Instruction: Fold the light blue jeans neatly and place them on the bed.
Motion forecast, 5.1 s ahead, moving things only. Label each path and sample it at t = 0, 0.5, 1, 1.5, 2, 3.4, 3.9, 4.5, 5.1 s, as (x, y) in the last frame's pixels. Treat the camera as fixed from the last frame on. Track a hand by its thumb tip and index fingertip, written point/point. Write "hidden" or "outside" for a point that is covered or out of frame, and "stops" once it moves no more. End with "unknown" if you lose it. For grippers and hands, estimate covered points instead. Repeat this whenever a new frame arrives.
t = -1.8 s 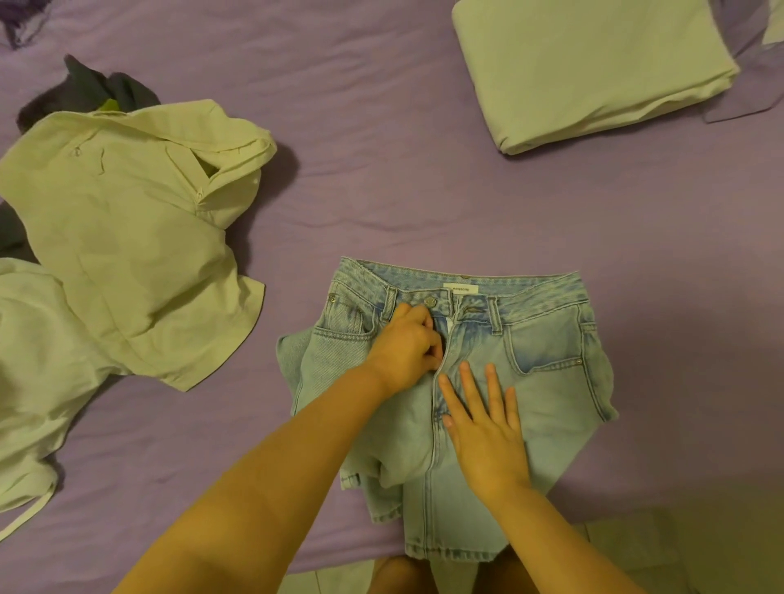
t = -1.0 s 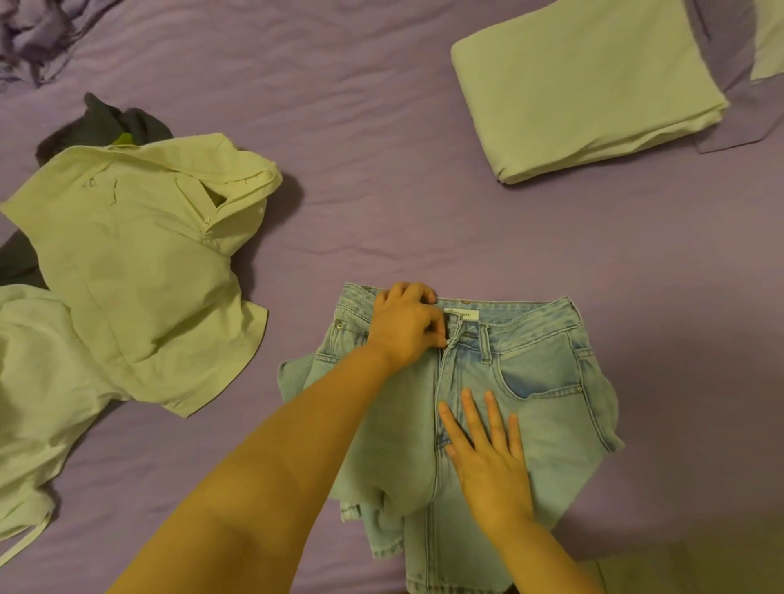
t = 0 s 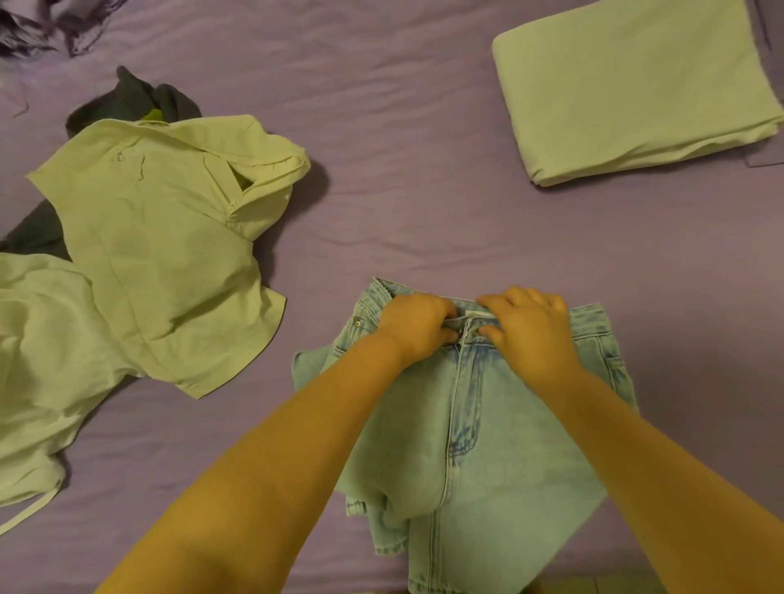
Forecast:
light blue jeans: (463, 416) (467, 428) (471, 450) (473, 455) (474, 452) hidden hidden hidden hidden
left hand: (456, 328)/(451, 315) (469, 335)/(453, 350) (501, 384)/(474, 381) (510, 413)/(482, 399) (480, 379)/(450, 362) unknown
right hand: (484, 331)/(483, 304) (477, 351)/(472, 348) (496, 377)/(495, 368) (498, 380)/(492, 374) (521, 375)/(526, 337) unknown

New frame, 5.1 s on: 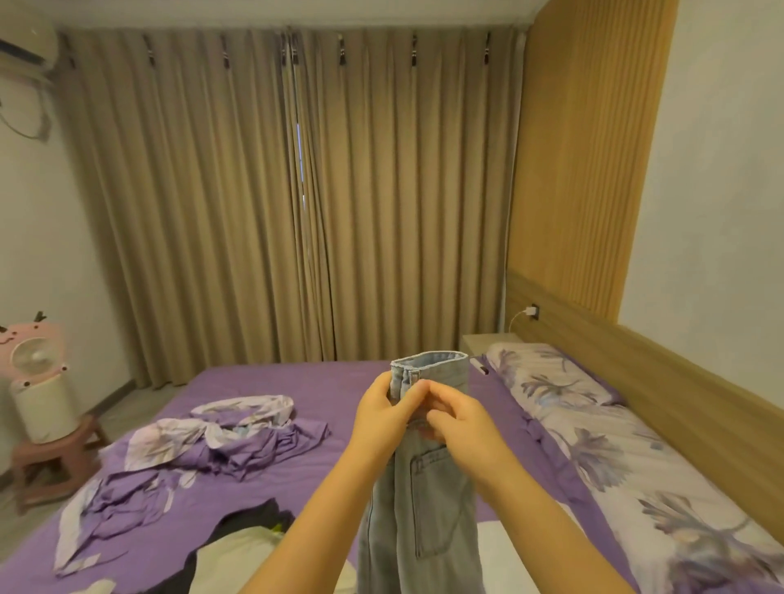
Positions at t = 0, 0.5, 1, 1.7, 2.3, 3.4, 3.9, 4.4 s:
light blue jeans: (423, 490) (398, 446) (336, 458) (296, 560) (199, 565) outside outside outside
left hand: (424, 380)/(422, 385) (341, 309)/(357, 304) (228, 326)/(200, 292) (336, 372)/(280, 401) (236, 360)/(176, 392) outside outside outside
right hand: (427, 413)/(403, 385) (432, 414)/(423, 385) (344, 372)/(351, 379) (343, 559)/(347, 510) (320, 549)/(320, 534) outside outside outside

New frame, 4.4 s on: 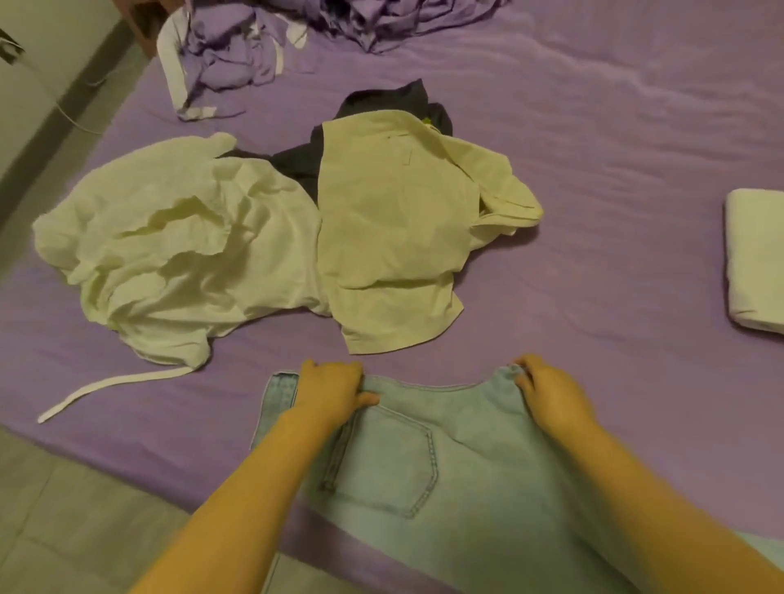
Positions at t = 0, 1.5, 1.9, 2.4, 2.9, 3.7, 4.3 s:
light blue jeans: (478, 478) (557, 478) (637, 491) (510, 458) (480, 458) (543, 484) (470, 461)
left hand: (379, 389)/(351, 382) (726, 488)/(714, 468) outside (613, 501)/(597, 499) (559, 468)/(519, 427) (500, 387)/(500, 410) (582, 438)/(537, 382)
right hand: (517, 370)/(517, 366) outside/(782, 555) outside (703, 434)/(720, 397) (669, 469)/(688, 445) (605, 539)/(577, 513) (533, 421)/(547, 374)

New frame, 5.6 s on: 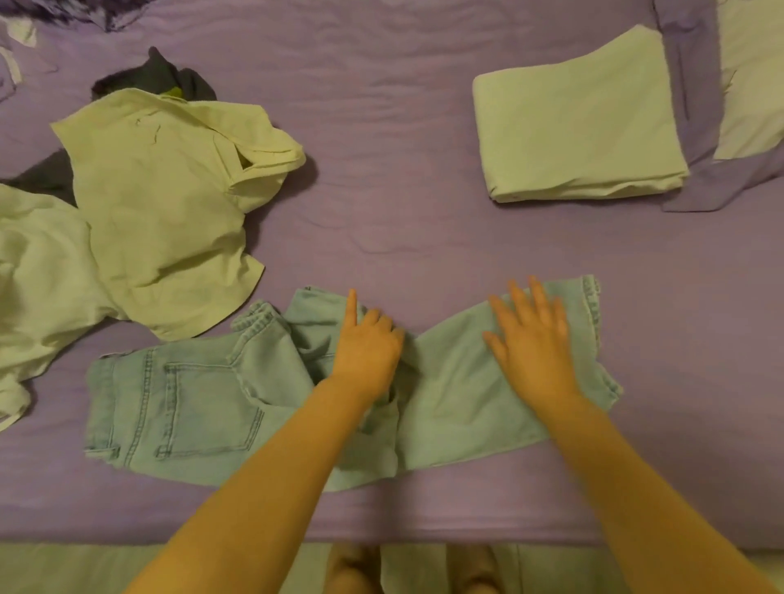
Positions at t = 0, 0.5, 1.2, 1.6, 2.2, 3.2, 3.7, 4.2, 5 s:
light blue jeans: (343, 392) (366, 394) (395, 357) (429, 357) (453, 349) (396, 378) (390, 377) (394, 380) (431, 366)
left hand: (380, 351)/(381, 341) (401, 330)/(414, 315) (490, 271)/(476, 257) (571, 279)/(556, 261) (637, 266)/(672, 226) (308, 358)/(298, 335) (296, 344)/(301, 335) (351, 333)/(343, 307) (539, 257)/(528, 260)
right hand: (487, 333)/(496, 302) (523, 319)/(536, 279) (602, 314)/(611, 315) (631, 361)/(643, 339) (664, 381)/(695, 349) (395, 378)/(407, 357) (276, 391)/(312, 326) (598, 365)/(607, 347) (657, 416)/(662, 412)

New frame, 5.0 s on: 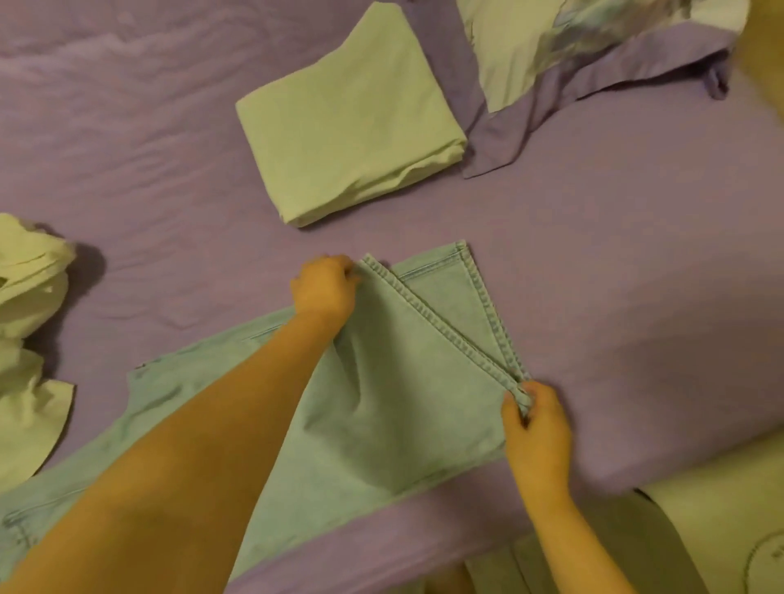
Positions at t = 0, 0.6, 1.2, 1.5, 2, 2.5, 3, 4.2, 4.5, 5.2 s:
light blue jeans: (300, 416) (275, 408) (295, 424) (295, 424) (295, 424) (295, 424) (241, 445) (301, 444) (338, 415) (316, 421)
left hand: (352, 272)/(348, 276) (431, 299)/(436, 274) (378, 446)/(339, 404) (334, 488)/(278, 423) (197, 472)/(152, 412) (82, 505)/(52, 471) outside (168, 517)/(164, 449) (251, 473)/(229, 423) (260, 468)/(248, 418)
right hand: (508, 395)/(514, 388) (516, 392)/(537, 373) (418, 409)/(419, 362) (378, 447)/(373, 363) (214, 456)/(162, 407) (123, 491)/(137, 437) (57, 587)/(34, 528) (252, 487)/(269, 427) (298, 468)/(328, 408) (270, 456)/(264, 402)

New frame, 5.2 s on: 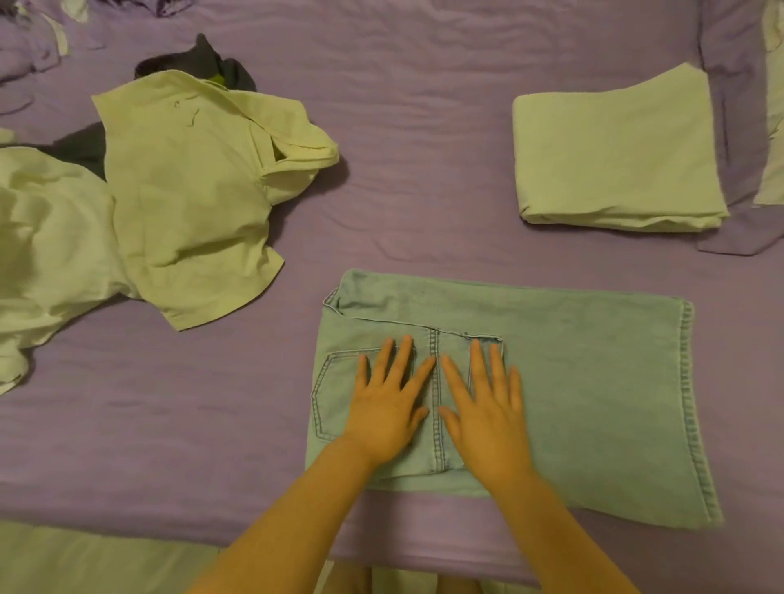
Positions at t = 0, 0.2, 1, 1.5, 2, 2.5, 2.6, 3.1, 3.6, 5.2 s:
light blue jeans: (508, 394) (508, 394) (491, 399) (559, 416) (651, 423) (612, 404) (612, 404) (612, 404) (606, 413) (626, 151)
left hand: (426, 408)/(422, 361) (403, 394)/(382, 349) (353, 355)/(308, 330) (445, 333)/(502, 338) (623, 419)/(624, 361) (612, 413)/(601, 363) (604, 413)/(596, 364) (594, 412)/(582, 364) (559, 381)/(505, 349) (619, 155)/(581, 132)
right hand: (443, 402)/(453, 355) (422, 400)/(445, 355) (380, 405)/(389, 358) (478, 390)/(516, 321) (725, 406)/(763, 335) (672, 395)/(710, 355) (654, 394)/(686, 361) (645, 392)/(672, 358) (663, 397)/(721, 368) (649, 156)/(665, 126)

